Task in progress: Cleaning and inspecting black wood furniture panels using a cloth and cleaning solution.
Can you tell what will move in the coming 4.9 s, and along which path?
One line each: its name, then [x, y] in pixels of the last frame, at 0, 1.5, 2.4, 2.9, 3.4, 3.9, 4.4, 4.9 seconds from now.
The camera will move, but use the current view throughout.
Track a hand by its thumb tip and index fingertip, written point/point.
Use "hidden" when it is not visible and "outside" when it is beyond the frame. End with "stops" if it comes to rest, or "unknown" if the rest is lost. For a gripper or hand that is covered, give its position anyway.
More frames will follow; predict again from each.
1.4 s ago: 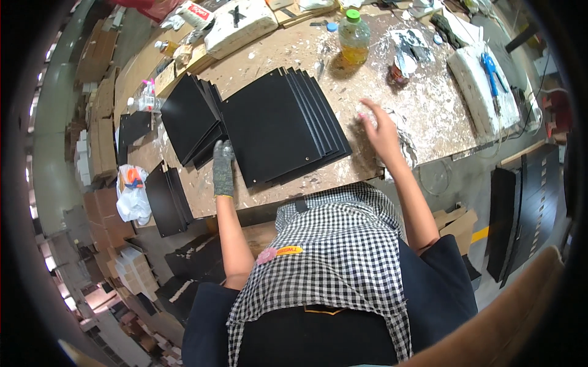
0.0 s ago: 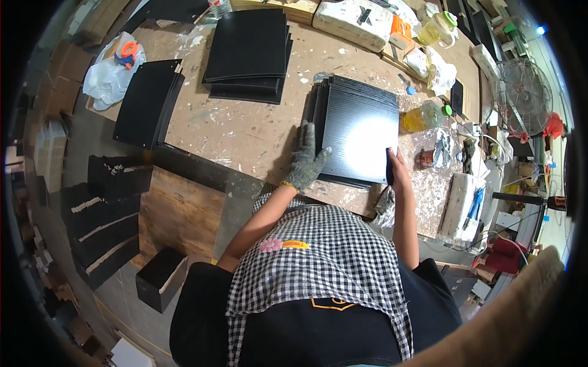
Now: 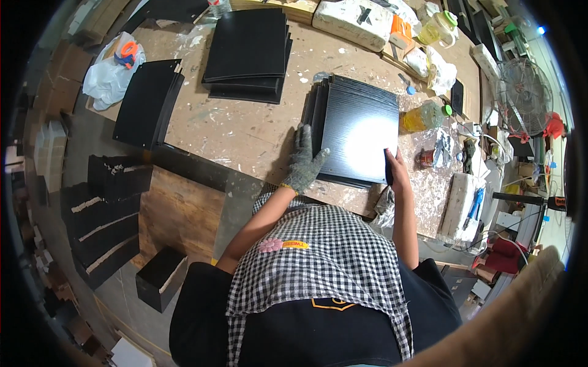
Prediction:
stack of black wood panels: [354, 131] [354, 139] [360, 148] [362, 147] [331, 136] [325, 127] [329, 128] [340, 128]
left hand: [330, 153]/[307, 125] [343, 101]/[330, 96] [346, 115]/[333, 100] [346, 116]/[336, 107] [325, 174]/[310, 160] [277, 120]/[266, 103] [312, 105]/[307, 92] [312, 132]/[308, 119]
right hand: [387, 149]/[386, 141] [389, 159]/[395, 162] [387, 165]/[397, 166] [388, 161]/[394, 161] [349, 109]/[352, 88] [379, 127]/[389, 120] [353, 150]/[360, 144] [363, 139]/[370, 132]

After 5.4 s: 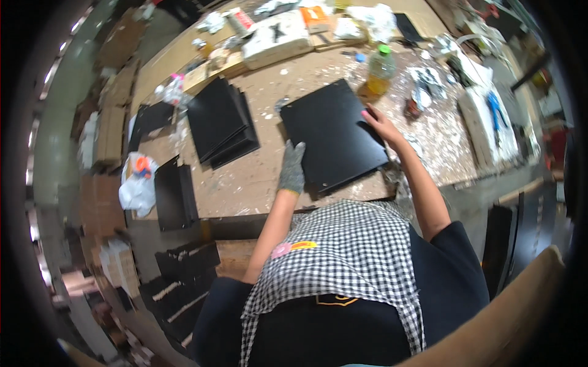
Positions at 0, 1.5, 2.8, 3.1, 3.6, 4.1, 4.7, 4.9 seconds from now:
stack of black wood panels: [334, 136] [311, 142] stops
left hand: [302, 144]/[295, 138] [281, 150]/[280, 140] [280, 149]/[279, 139] [275, 152]/[276, 146] [274, 158]/[281, 155] [275, 162]/[276, 157] [273, 185]/[275, 165] [272, 185]/[273, 166]
right hand: [362, 114]/[368, 106] [336, 138]/[347, 122] [338, 135]/[344, 126] [345, 136]/[351, 125] [342, 145]/[350, 131] [330, 169]/[343, 144] [358, 152]/[358, 143] [347, 161]/[353, 144]

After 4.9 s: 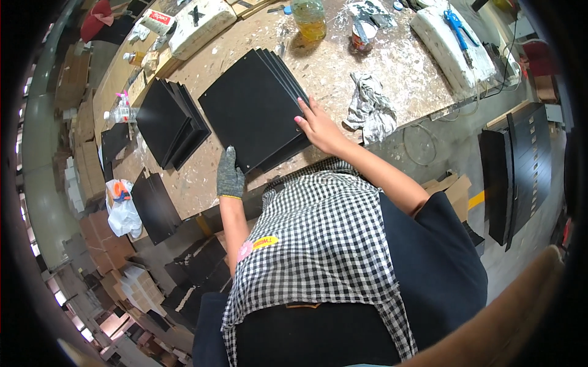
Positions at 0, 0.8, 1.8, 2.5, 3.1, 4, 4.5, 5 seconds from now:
small folded sandpaper piece: [380, 20] [380, 20] [380, 20] [380, 14] [312, 69] [274, 51] [303, 93] [302, 98]
left hand: [237, 166]/[232, 148] [214, 136]/[216, 127] [217, 93]/[207, 88] [270, 58]/[265, 59] [270, 57]/[266, 58] [253, 76]/[237, 66] stops
right hand: [297, 119]/[301, 99] [276, 76]/[277, 64] [387, 14]/[388, 9] [385, 20]/[385, 16] [322, 67]/[315, 68] [277, 57]/[275, 49] [309, 99]/[307, 89] [310, 105]/[301, 94]

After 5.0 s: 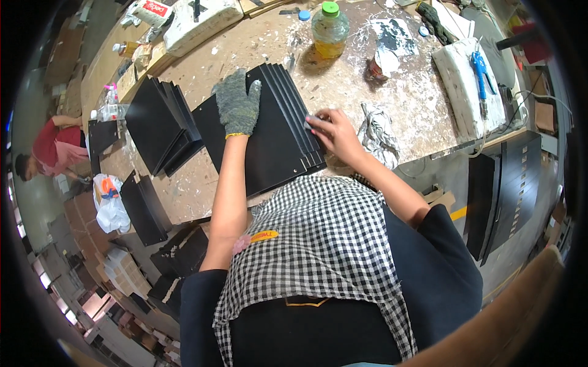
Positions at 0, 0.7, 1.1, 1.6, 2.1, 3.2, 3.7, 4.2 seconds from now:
small folded sandpaper piece: [309, 123] [324, 135] [318, 146] [332, 137] [327, 148] [276, 58] [299, 127] [285, 102]
left hand: [257, 84]/[241, 71] [229, 181]/[219, 169] [237, 185]/[226, 165] [242, 180]/[233, 165] [234, 169]/[231, 161] [265, 155]/[236, 132] stops
right hand: [316, 130]/[308, 119] [327, 143]/[329, 126] [321, 154]/[325, 137] [331, 146]/[336, 132] [331, 154]/[330, 143] [279, 60]/[275, 52] [315, 136]/[295, 132] [295, 113]/[283, 107]

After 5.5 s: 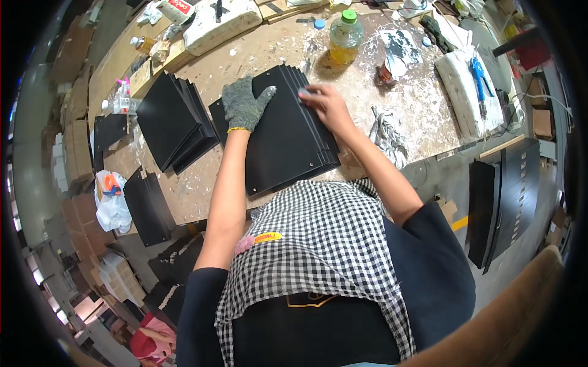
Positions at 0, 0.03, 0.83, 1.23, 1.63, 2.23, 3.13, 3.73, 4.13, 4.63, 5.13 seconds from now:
small folded sandpaper piece: [303, 94] [298, 85] [330, 152] [293, 70] [293, 71] [306, 86] [331, 137] [330, 139] [326, 139] [315, 150] [299, 172]
right hand: [313, 108]/[304, 99] [308, 97]/[299, 89] [339, 161]/[328, 152] [300, 77]/[293, 70] [301, 79]/[293, 71] [312, 96]/[305, 86] [339, 149]/[334, 136] [343, 149]/[332, 138] [337, 147]/[326, 139] [329, 160]/[318, 152] [307, 185]/[300, 175]

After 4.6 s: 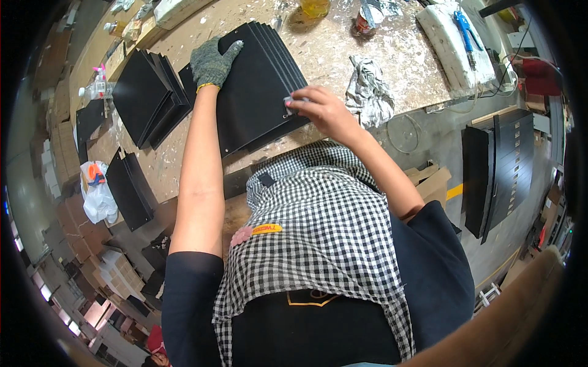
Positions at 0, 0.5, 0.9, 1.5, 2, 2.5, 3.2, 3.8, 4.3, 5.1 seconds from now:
small folded sandpaper piece: [289, 102] [274, 126] [281, 122] [258, 137] [271, 125] [306, 86] [310, 84] [313, 84] [319, 87] [323, 88]
left hand: [241, 45]/[215, 38] [242, 44]/[217, 37] [241, 44]/[217, 37] [234, 71]/[206, 47] [224, 106]/[192, 83] [246, 143]/[212, 121] [242, 136]/[211, 122] [244, 137]/[213, 123] [249, 140]/[217, 125] [251, 141]/[223, 125]
right hand: [306, 112]/[293, 103] [284, 141]/[275, 129] [287, 139]/[281, 123] [262, 153]/[255, 138] [274, 137]/[272, 122] [298, 114]/[297, 87] [303, 104]/[302, 83] [306, 107]/[306, 83] [309, 109]/[309, 86] [314, 109]/[314, 87]

